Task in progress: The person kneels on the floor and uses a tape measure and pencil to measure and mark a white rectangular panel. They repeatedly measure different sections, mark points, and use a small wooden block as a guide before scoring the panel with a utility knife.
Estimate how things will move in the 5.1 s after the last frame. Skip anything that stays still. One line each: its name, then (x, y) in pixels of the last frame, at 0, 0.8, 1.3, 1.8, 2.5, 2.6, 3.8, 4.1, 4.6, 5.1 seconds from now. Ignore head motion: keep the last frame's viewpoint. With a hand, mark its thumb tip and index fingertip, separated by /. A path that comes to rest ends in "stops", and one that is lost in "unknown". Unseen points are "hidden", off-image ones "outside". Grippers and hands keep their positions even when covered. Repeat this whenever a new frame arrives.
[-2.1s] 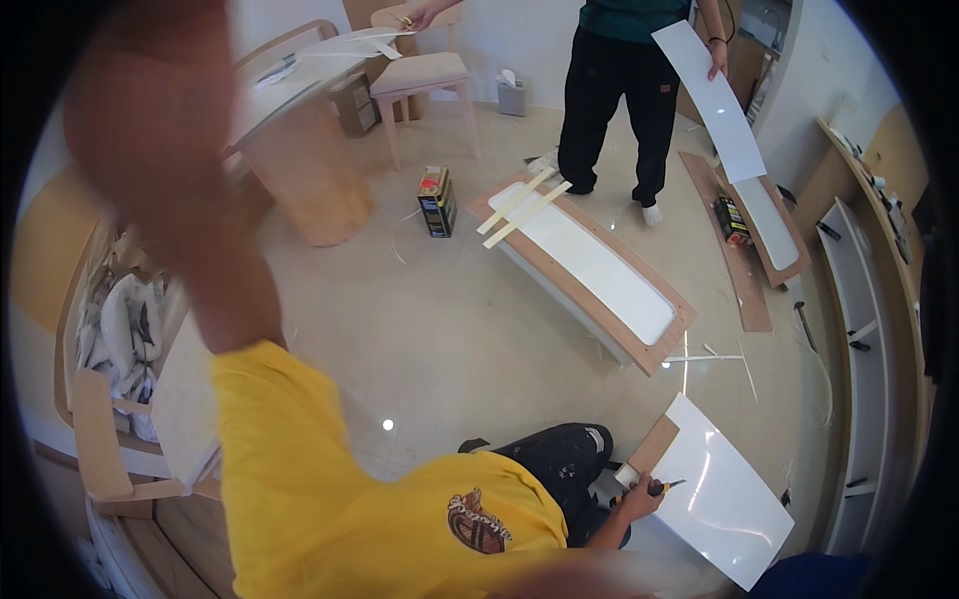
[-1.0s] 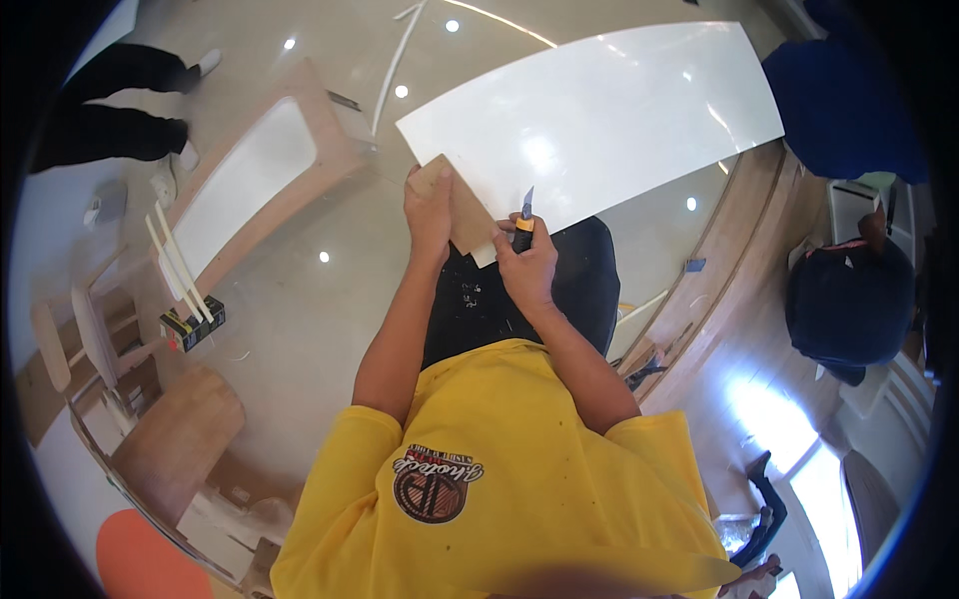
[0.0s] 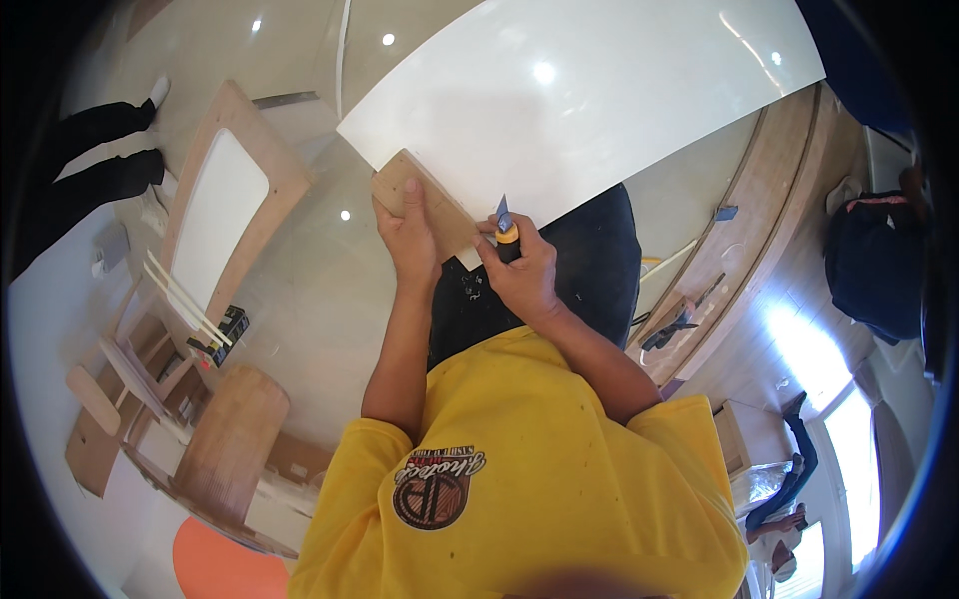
yellow and black utility knife: (506, 234) (514, 232) (525, 243) (514, 233) (513, 238) (513, 238) (502, 216) (503, 207) (516, 215) (506, 215)
glossy white rectangular panel: (572, 93) (570, 98) (569, 102) stops

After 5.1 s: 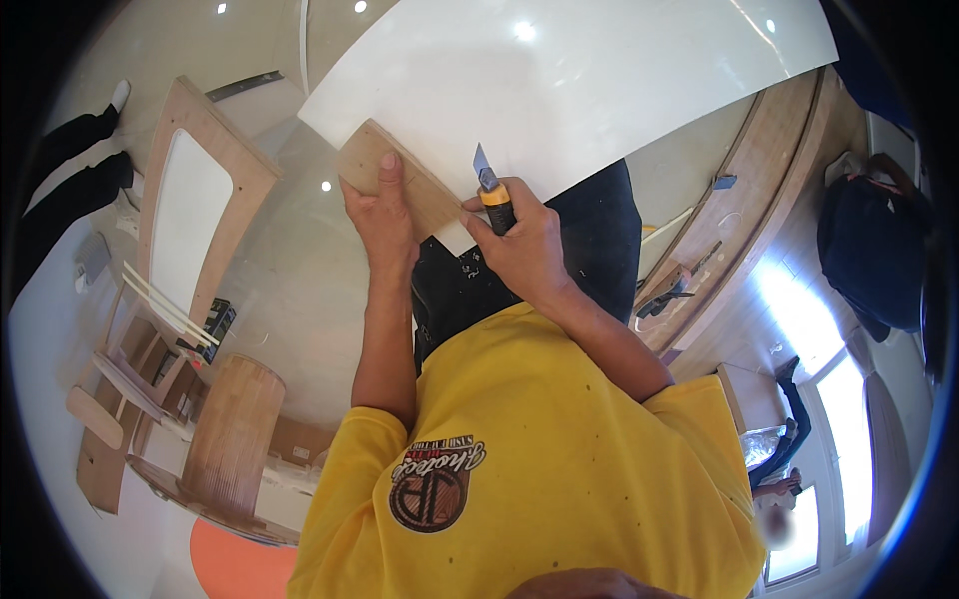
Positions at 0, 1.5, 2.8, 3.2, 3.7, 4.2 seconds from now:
yellow and black utility knife: (493, 195) (498, 200) (490, 204) (492, 202) (449, 150) (423, 151)
right hand: (468, 214)/(485, 196) (471, 217)/(487, 196) (466, 219)/(485, 199) (466, 218)/(484, 199) (448, 177)/(466, 160) (436, 194)/(450, 170)

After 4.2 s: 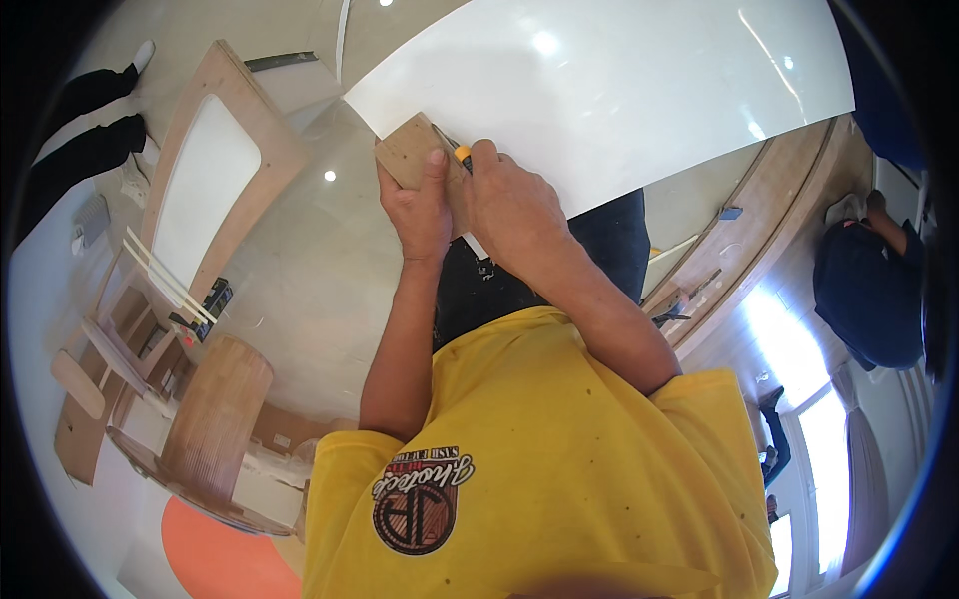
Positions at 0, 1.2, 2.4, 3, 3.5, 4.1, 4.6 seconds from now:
yellow and black utility knife: (462, 153) (483, 183) (515, 229) (459, 143) (456, 144) (484, 179) (511, 220)
glossy white rectangular panel: (590, 96) (602, 88) stops
right hand: (470, 196)/(485, 175) (500, 218)/(505, 203) (519, 248)/(533, 244) (462, 170)/(484, 170) (461, 172)/(480, 165) (492, 205)/(506, 200) (519, 245)/(531, 241)

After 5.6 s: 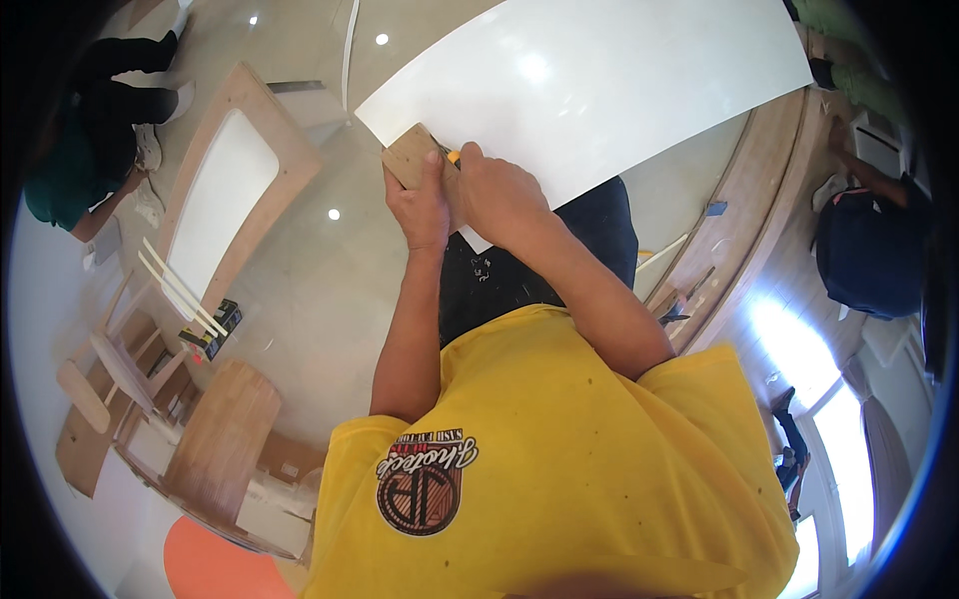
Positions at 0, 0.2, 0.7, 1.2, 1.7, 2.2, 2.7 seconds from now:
yellow and black utility knife: (453, 156) (468, 171) (502, 215) (450, 143) (446, 148) (497, 206) (459, 143)
right hand: (467, 187)/(479, 178) (482, 200)/(490, 189) (507, 236)/(521, 234) (456, 168)/(474, 164) (451, 172)/(469, 169) (506, 228)/(517, 226) (460, 163)/(481, 166)

